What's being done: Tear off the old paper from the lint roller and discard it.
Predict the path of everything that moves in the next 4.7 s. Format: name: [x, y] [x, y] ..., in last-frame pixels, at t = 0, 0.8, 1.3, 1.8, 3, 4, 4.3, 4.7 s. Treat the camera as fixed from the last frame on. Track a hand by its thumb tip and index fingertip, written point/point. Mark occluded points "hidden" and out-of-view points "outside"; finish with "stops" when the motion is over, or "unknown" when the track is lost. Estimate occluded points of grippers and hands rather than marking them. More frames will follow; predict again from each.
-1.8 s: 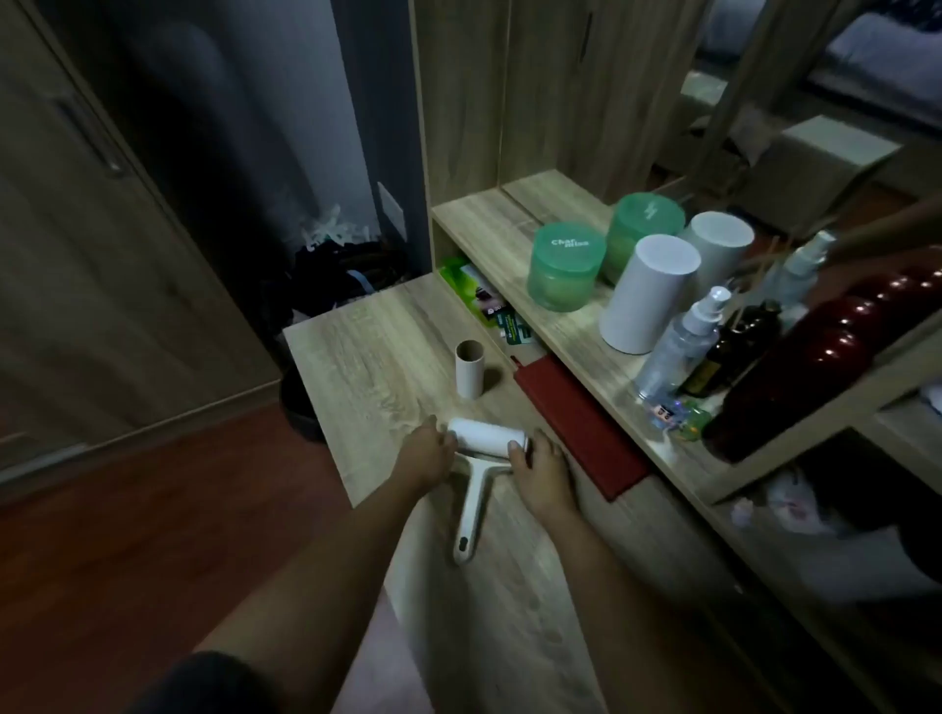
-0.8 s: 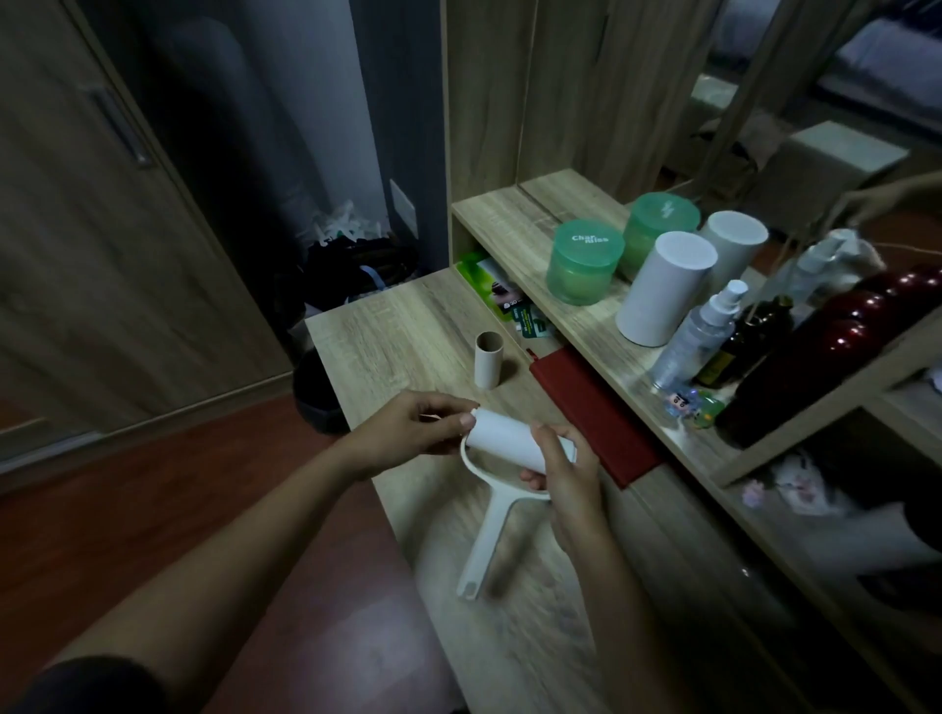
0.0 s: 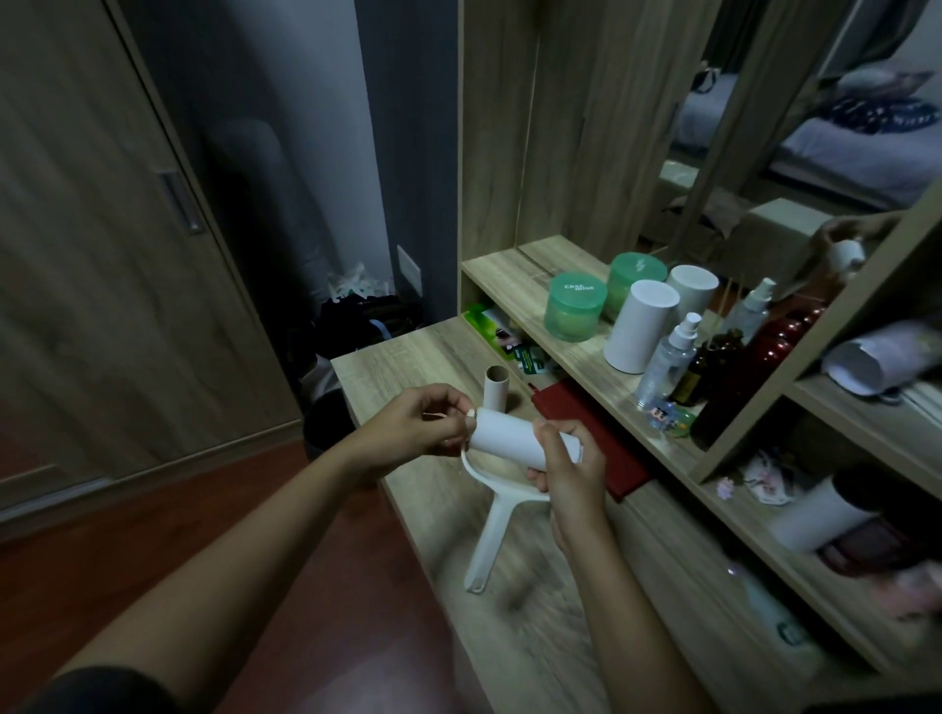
white lint roller handle: [503, 504] [524, 497] [524, 502] [515, 500] [502, 487] [538, 487] [535, 491] [548, 483]
old white paper roll: [520, 439] [538, 426] [538, 428] [531, 428] [490, 412] [495, 416] [492, 419] [488, 421]
left hand: [470, 421]/[478, 418] [495, 422]/[488, 405] [499, 417]/[479, 412] [493, 412]/[480, 419] [469, 393]/[474, 392] [470, 408]/[470, 408] [469, 411]/[467, 412] [486, 427]/[468, 424]
right hand: [536, 424]/[542, 429] [546, 402]/[559, 413] [546, 404]/[560, 415] [542, 404]/[549, 414] [527, 410]/[530, 395] [548, 399]/[534, 383] [547, 405]/[532, 389] [542, 395]/[523, 384]

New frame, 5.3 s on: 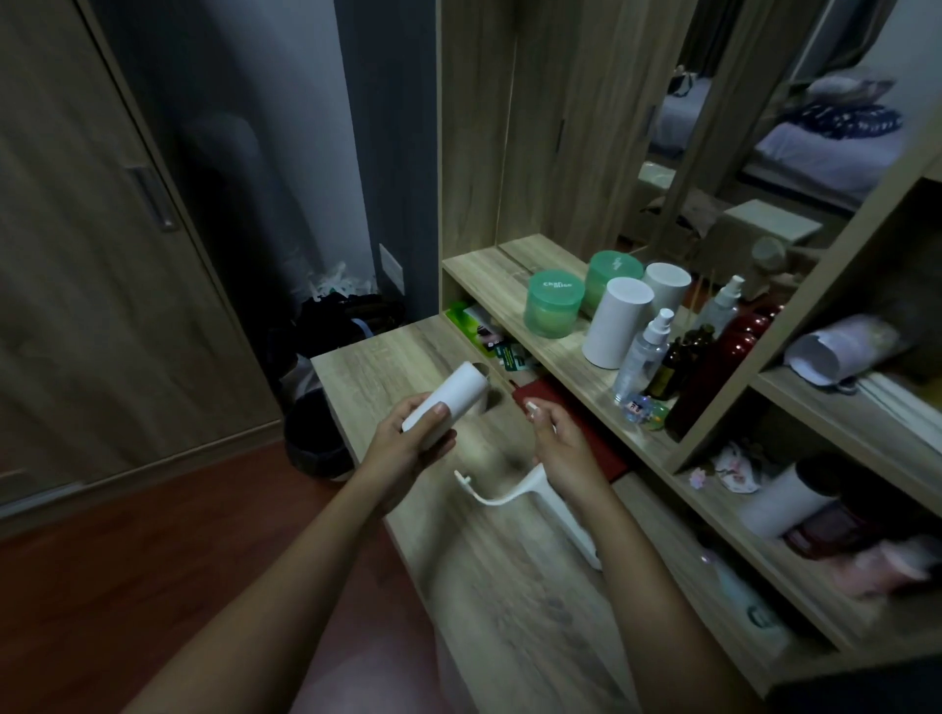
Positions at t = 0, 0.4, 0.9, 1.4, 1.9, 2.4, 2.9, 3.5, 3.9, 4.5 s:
white lint roller handle: [542, 490] [534, 550] stops
old white paper roll: [445, 402] [469, 406] [470, 407] [475, 436] [450, 442] [432, 440] [468, 427] [505, 396] [521, 400] [467, 369]
white round end cap: hidden hidden hidden [521, 421] [513, 431] [500, 466] stops
left hand: [444, 405]/[447, 400] [471, 406]/[471, 403] [474, 405]/[473, 402] [480, 437]/[481, 428] [456, 438]/[453, 434] [440, 434]/[434, 429] [450, 407]/[453, 411] [445, 396]/[447, 410] [474, 476]/[469, 438] [410, 413]/[405, 379]
right hand: [536, 414]/[522, 407] [555, 489]/[548, 487] [551, 510]/[559, 511] [518, 427]/[511, 408] [511, 439]/[513, 418] [498, 467]/[501, 451] [482, 421]/[484, 398] [521, 401]/[534, 379] [536, 400]/[549, 376] [474, 368]/[487, 349]

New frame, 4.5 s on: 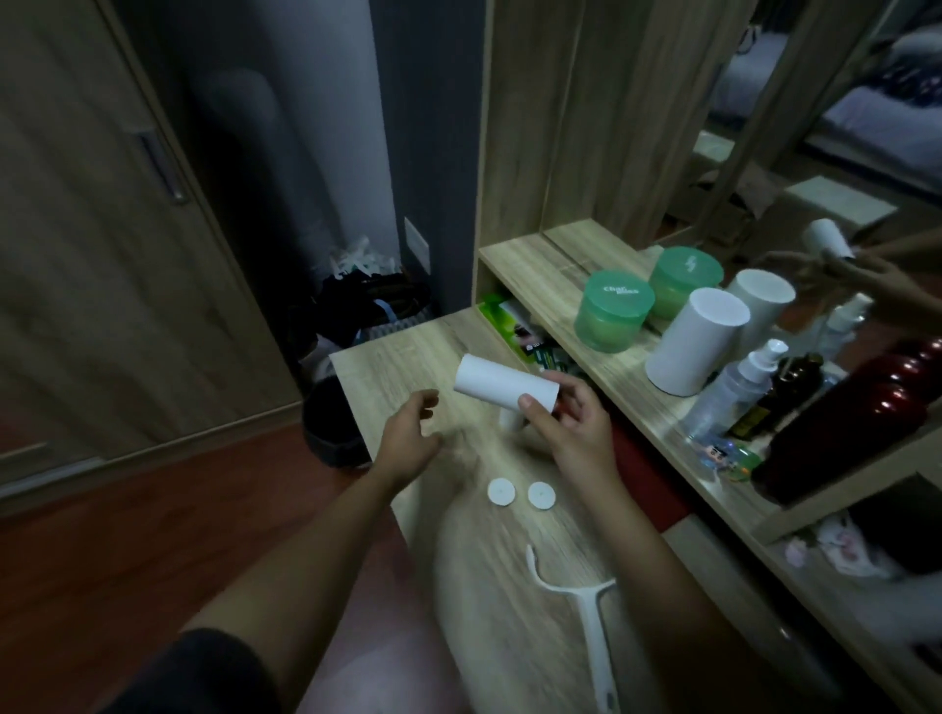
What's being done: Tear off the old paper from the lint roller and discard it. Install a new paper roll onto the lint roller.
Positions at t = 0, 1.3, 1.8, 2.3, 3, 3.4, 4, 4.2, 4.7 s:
old white paper roll: [506, 386] [348, 437] [351, 432] [351, 432] [351, 432] [351, 432] hidden hidden hidden
new white paper roll: [511, 418] [511, 418] [511, 418] [511, 418] [511, 418] [511, 418] [516, 402] [514, 403] [525, 399]
white round end cap: [502, 492] [502, 492] [502, 492] [502, 492] [502, 492] [502, 492] [505, 491] [508, 491] [477, 457]
left hand: [439, 436]/[434, 394] [304, 421]/[297, 412] unknown
right hand: [522, 401]/[539, 376] [320, 430]/[338, 425] [311, 427]/[345, 418] [233, 346]/[273, 341] [426, 439]/[440, 414] [568, 485]/[576, 452] [538, 409]/[525, 376] [528, 406]/[520, 383] [541, 410]/[557, 385]

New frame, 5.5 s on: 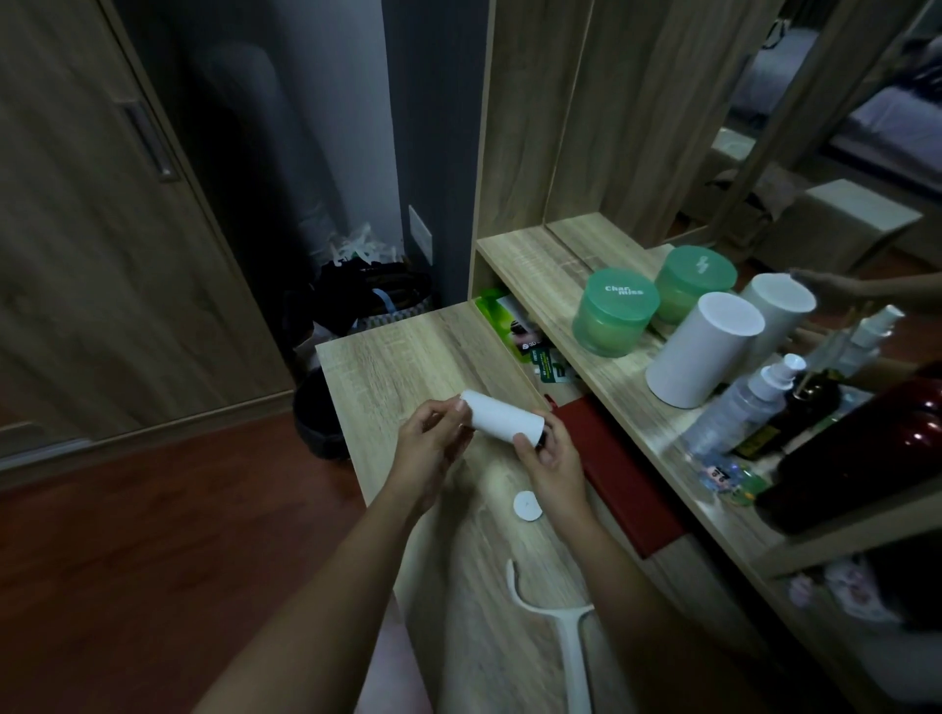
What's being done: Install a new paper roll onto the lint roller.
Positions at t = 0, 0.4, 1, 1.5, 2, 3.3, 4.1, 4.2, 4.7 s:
white lint roller handle: [568, 630] [568, 630] [568, 630] [568, 630] [568, 630] [570, 631] [581, 528] [580, 528] [570, 518]
new white paper roll: [502, 420] [477, 422] [480, 436] [476, 431] [496, 428] [518, 454] [503, 481] [501, 479] [488, 472]
white round end cap: [527, 506] [524, 506] [527, 439] [524, 434] [544, 431] hidden hidden hidden hidden
white round end cap: [462, 406] [439, 409] [440, 427] hidden hidden hidden hidden hidden hidden
left hand: [465, 409]/[464, 410] [448, 409]/[441, 410] [450, 425]/[443, 429] [448, 425]/[443, 432] [470, 427]/[459, 423] [541, 474]/[508, 403] [519, 500]/[513, 441] [519, 502]/[511, 438] [507, 489]/[516, 433]
right hand: [513, 439]/[526, 412] [505, 511]/[521, 464] [516, 448]/[526, 424] [509, 446]/[521, 416] [528, 442]/[541, 412] [559, 591]/[595, 620] [573, 478]/[571, 484] [572, 476]/[569, 478] [561, 463]/[559, 464]

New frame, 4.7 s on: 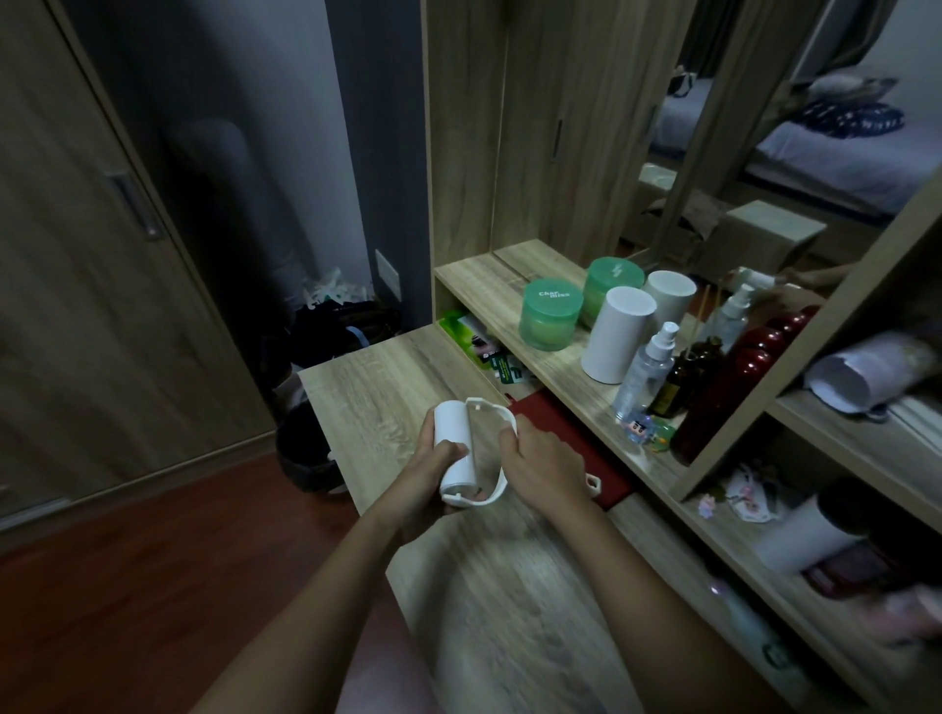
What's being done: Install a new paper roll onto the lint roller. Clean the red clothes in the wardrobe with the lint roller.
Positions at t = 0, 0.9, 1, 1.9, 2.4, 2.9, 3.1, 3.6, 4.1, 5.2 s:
white lint roller handle: [515, 459] [505, 463] [504, 463] [498, 487] [483, 470] [463, 478] [395, 474] [112, 342] [118, 237] [78, 163]
new white paper roll: [455, 446] [453, 441] [453, 442] [465, 445] [447, 421] [426, 434] [365, 436] [110, 320] [127, 218] [96, 153]
wooden sliding wardrobe door: [103, 272] [103, 272] [103, 272] [103, 272] [103, 272] [103, 272] [103, 272] [103, 272] [103, 272] outside
left hand: [468, 450]/[471, 405] [478, 453]/[458, 401] [476, 455]/[458, 404] [478, 476]/[472, 388] [467, 445]/[433, 413] [390, 391]/[393, 392] [350, 405]/[358, 405] [23, 285]/[49, 296] [64, 236]/[67, 235] [69, 226]/[61, 236]
right hand: [508, 423]/[510, 430] [509, 413]/[510, 433] [505, 411]/[505, 433] [503, 410]/[486, 439] [497, 436]/[495, 494] [480, 444]/[456, 506] [411, 436]/[391, 497] [159, 319]/[150, 376] [160, 229]/[136, 266] [122, 170]/[97, 197]

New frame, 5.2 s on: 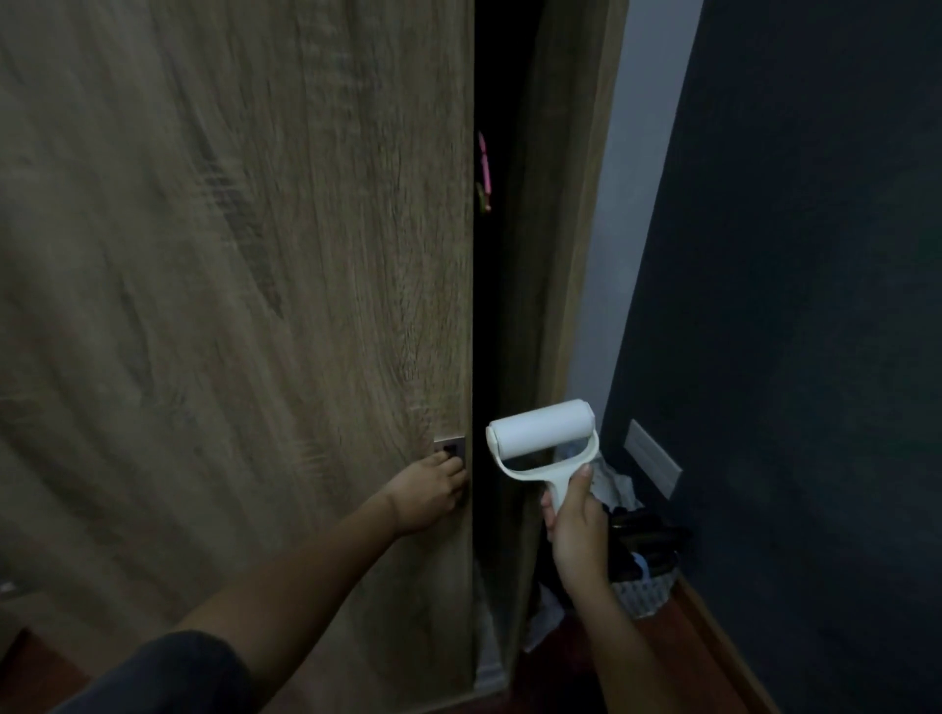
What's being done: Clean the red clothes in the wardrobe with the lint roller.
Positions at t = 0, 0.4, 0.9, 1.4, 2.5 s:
white lint roller handle: [559, 481] [401, 485] [286, 480] [246, 480] [220, 398]
new white paper roll: [542, 428] [384, 432] [260, 430] [220, 428] [201, 347]
wooden sliding wardrobe door: [235, 353] outside outside outside outside
red polo shirt: hidden hidden [187, 345] [187, 345] [72, 351]
left hand: [440, 501]/[418, 505] [286, 526]/[260, 533] [92, 565]/[61, 585] [34, 565]/[50, 550] outside
right hand: [583, 466]/[536, 507] [426, 467]/[380, 514] [309, 456]/[266, 517] [271, 454]/[226, 517] [212, 385]/[215, 410]

